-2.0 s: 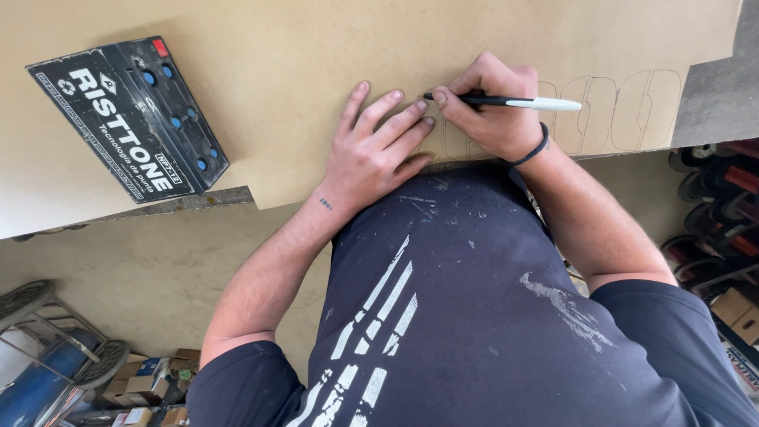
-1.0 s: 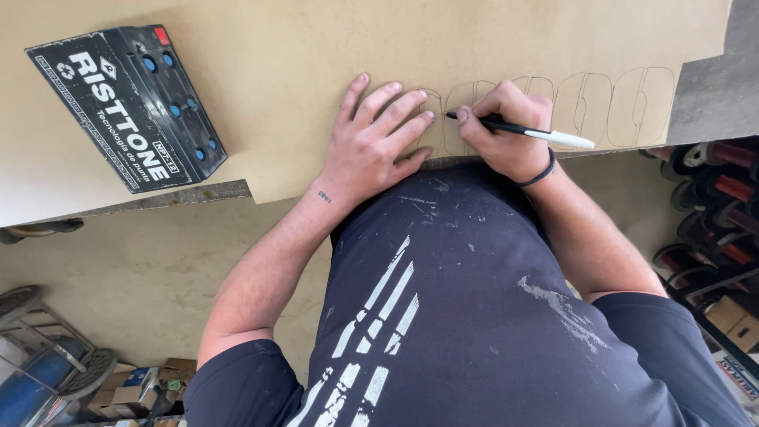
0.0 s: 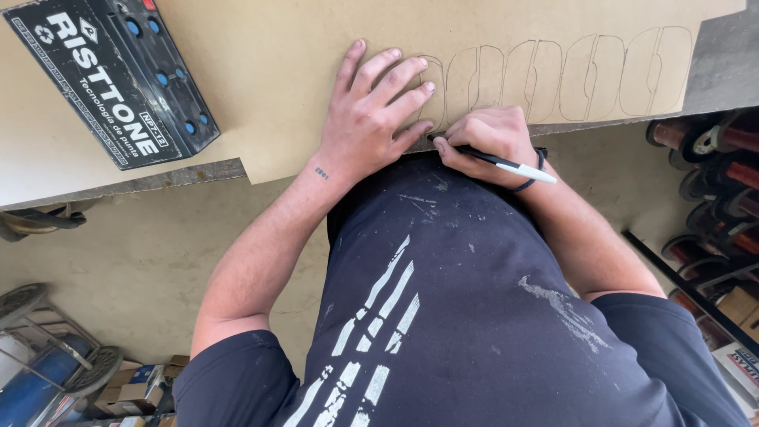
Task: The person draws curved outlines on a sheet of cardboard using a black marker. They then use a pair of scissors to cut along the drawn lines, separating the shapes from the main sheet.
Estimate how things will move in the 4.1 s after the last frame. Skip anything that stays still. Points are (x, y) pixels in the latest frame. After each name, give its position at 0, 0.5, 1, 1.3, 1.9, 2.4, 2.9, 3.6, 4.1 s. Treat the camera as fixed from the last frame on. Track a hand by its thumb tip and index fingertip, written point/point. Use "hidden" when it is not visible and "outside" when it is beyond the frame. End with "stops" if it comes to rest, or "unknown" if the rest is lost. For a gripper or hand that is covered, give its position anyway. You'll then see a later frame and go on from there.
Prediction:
black and white marker pen: (493, 159) (511, 143) (481, 141) (479, 141) (483, 147) (486, 122) (485, 123) (500, 115) (504, 112)
left hand: (436, 118)/(427, 90) (425, 103)/(427, 92) (412, 98)/(425, 92) (413, 98)/(424, 93) (414, 99)/(424, 93) (427, 124)/(424, 91) (426, 120)/(424, 89) (434, 121)/(418, 105) (437, 120)/(428, 109)
right hand: (435, 140)/(454, 147) (447, 128)/(466, 135) (435, 115)/(453, 124) (434, 115)/(453, 126) (435, 128)/(455, 139) (437, 107)/(457, 115) (437, 110)/(454, 117) (443, 96)/(463, 106) (441, 93)/(460, 101)

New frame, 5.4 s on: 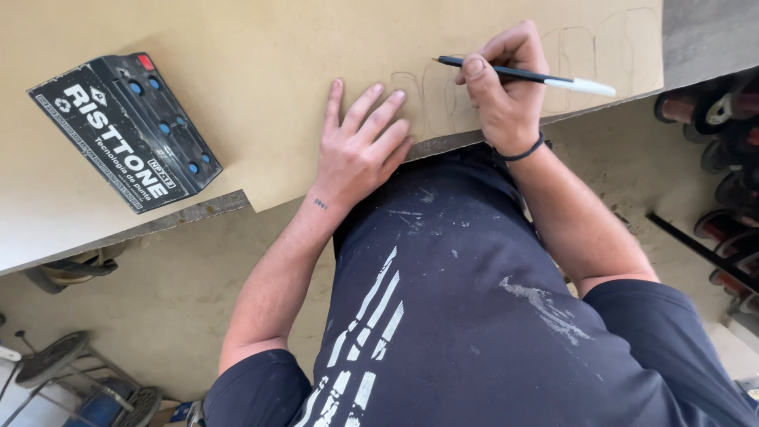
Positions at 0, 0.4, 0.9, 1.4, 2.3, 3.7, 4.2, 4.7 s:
black and white marker pen: (524, 75) outside outside stops
metal scissors with brown handles: hidden hidden outside outside hidden (407, 194) (406, 188) (397, 171)
small curved cardboard template: (398, 111) (355, 149) outside outside outside stops
large tan cardboard sheet: (291, 65) (291, 65) (291, 65) (291, 65) (312, 66) (315, 116) (315, 116) (315, 107)
left hand: (416, 133)/(403, 128) (382, 181)/(378, 168) outside outside (378, 172)/(414, 173) (384, 179)/(405, 180) (386, 180)/(404, 185) (386, 179)/(404, 189)
right hand: (469, 56)/(489, 55) (735, 19)/(749, 38) outside outside unknown

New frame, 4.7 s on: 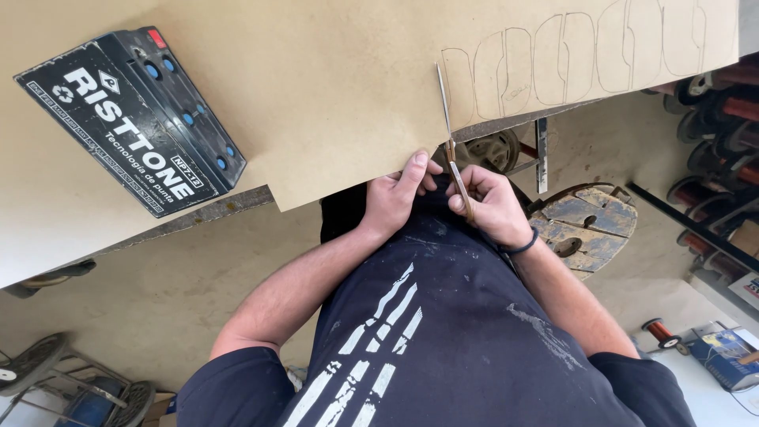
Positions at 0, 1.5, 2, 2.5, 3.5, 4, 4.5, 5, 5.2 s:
metal scissors with brown handles: (451, 147) outside outside outside (752, 46) (730, 58) (719, 60) (698, 54) (694, 59)
large tan cardboard sheet: (338, 77) outside outside outside outside (659, 2) outside outside outside
left hand: (421, 156)/(439, 167) (574, 104)/(587, 125) (620, 93)/(610, 87) (612, 95)/(615, 95) (615, 93)/(622, 105) (623, 97)/(630, 106) (623, 95)/(622, 120) (624, 95)/(611, 133) (627, 101)/(621, 128)
right hand: (445, 197)/(449, 192) outside outside outside outside outside outside (749, 16)/outside (740, 18)/outside

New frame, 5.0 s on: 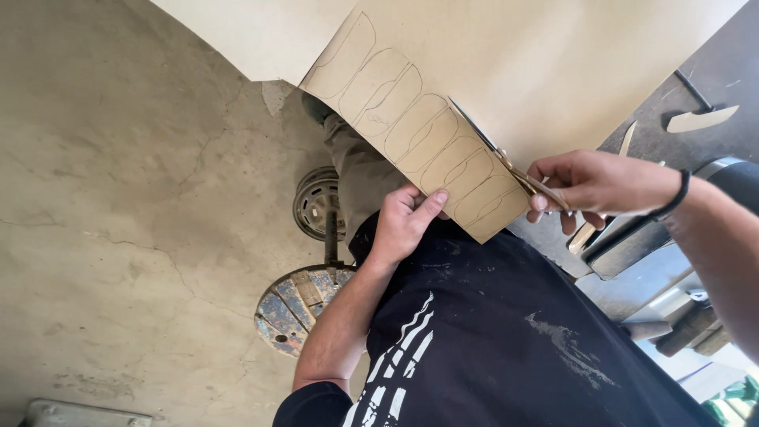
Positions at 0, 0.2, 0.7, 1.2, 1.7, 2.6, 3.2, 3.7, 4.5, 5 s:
metal scissors with brown handles: (508, 164) (502, 152) (517, 158) (493, 140) (491, 139) (460, 117) (446, 100) (420, 78) (455, 116) (691, 192)
large tan cardboard sheet: (498, 53) (485, 48) (468, 37) (447, 27) (445, 30) (445, 24) (444, 8) outside outside outside
cardboard strip with drawn outlines: (415, 133) (421, 133) (431, 146) (431, 146) (433, 148) (424, 145) (418, 145) (413, 146) (386, 164) (354, 138)
left hand: (446, 194)/(419, 217) (445, 197)/(428, 217) (383, 140)/(369, 172) (391, 144)/(366, 176) (395, 144)/(368, 174) (392, 141)/(395, 173) (387, 146)/(359, 177) (387, 146)/(386, 174) (357, 188)/(337, 224) (333, 175)/(350, 180)
right hand: (534, 204)/(537, 212) (532, 194)/(552, 203) (549, 189)/(571, 202) (532, 177)/(536, 187) (522, 176)/(531, 186) (491, 166)/(499, 169) (474, 151)/(487, 154) (448, 132)/(459, 132) (495, 158)/(483, 167) (653, 236)/(647, 188)

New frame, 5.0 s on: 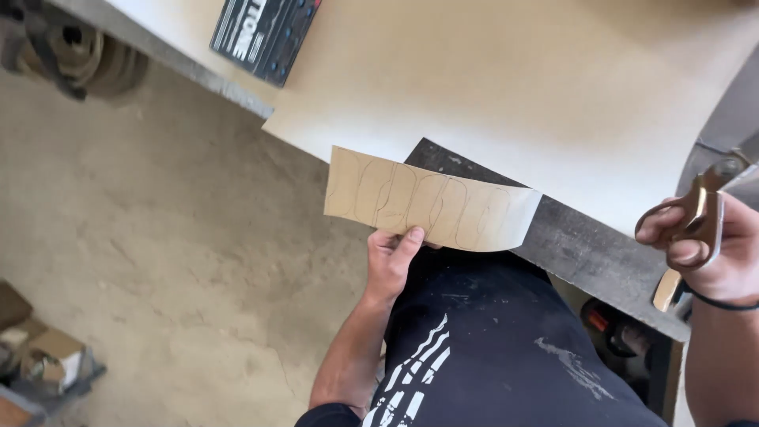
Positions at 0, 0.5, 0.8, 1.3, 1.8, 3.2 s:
metal scissors with brown handles: (700, 208) (545, 290) (543, 320) (649, 386) outside outside
cardboard strip with drawn outlines: (429, 204) (412, 167) (526, 223) (672, 285) outside outside
left hand: (418, 226)/(429, 231) (391, 193)/(403, 152) (506, 256)/(518, 259) (663, 305)/(677, 307) (748, 389)/(725, 402) outside
right hand: (679, 246)/(668, 212) (501, 297)/(514, 298) (511, 332)/(517, 334) (608, 392)/(621, 386) outside outside

